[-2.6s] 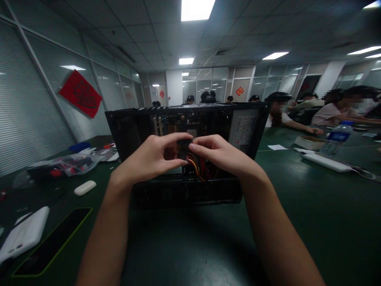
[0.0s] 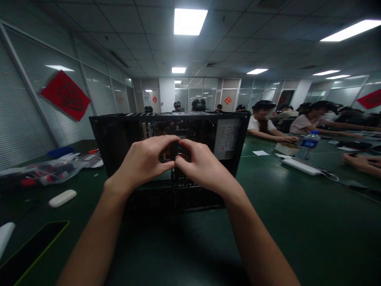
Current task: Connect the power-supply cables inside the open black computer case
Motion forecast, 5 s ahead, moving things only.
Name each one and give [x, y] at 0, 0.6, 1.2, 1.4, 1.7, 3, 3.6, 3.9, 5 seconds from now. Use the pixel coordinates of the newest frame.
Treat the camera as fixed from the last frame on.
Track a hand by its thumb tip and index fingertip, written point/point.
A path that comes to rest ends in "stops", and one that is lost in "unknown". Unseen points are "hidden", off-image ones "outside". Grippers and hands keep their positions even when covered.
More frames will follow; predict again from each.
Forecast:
multicolored power cable bundle with black connector: [178, 153] [183, 153] [180, 158] [182, 162] [182, 166] [179, 173] [178, 174] [179, 173] [181, 171]
left hand: [175, 161]/[179, 141] [178, 156]/[183, 137] [173, 161]/[180, 142] [176, 162]/[181, 149] [175, 161]/[177, 159] [174, 167]/[176, 166] stops
right hand: [179, 159]/[171, 154] [181, 152]/[178, 155] [189, 158]/[174, 153] [188, 160]/[179, 156] [190, 163]/[187, 162] [186, 172]/[186, 171] [185, 174]/[185, 172] [186, 171]/[184, 171] [187, 168]/[184, 167]

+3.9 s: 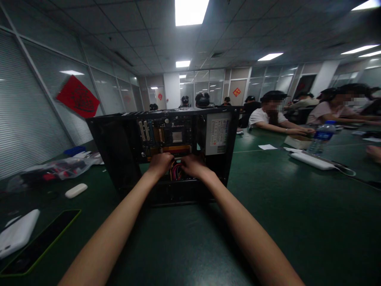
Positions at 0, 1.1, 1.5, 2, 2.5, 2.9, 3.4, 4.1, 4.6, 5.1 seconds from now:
left hand: [171, 161]/[173, 162] [172, 161]/[172, 164] [174, 164]/[173, 170] [173, 164]/[172, 169] [173, 164]/[172, 170] [174, 164]/[173, 169] [174, 163]/[177, 163] [173, 161]/[174, 164] [173, 161]/[174, 163] [173, 161]/[175, 161]
right hand: [183, 167]/[181, 166] [183, 163]/[181, 162] [181, 163]/[179, 161] [179, 163]/[177, 160] [180, 163]/[178, 161] [180, 162]/[179, 159] stops

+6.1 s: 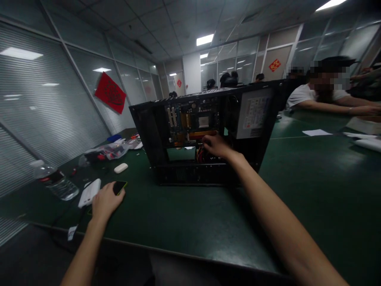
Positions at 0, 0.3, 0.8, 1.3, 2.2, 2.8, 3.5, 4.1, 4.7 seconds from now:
multicolored power cable bundle with black connector: [202, 150] [201, 151] [201, 150] [202, 150] [202, 149] [204, 147] [205, 149] [204, 152] [198, 139]
left hand: [122, 188]/[115, 184] [121, 191]/[113, 188] [120, 190]/[112, 187] [120, 190]/[112, 187] [155, 181]/[157, 179] [200, 142]/[199, 143] [203, 144]/[202, 146] [203, 144]/[203, 148] [197, 145]/[201, 140]
right hand: [203, 145]/[200, 144] [203, 145]/[201, 144] [204, 142]/[201, 142] [206, 139]/[204, 138] [209, 138]/[204, 137] [203, 140]/[200, 139] [206, 145]/[202, 147] [203, 154]/[203, 157] [200, 121]/[198, 133]

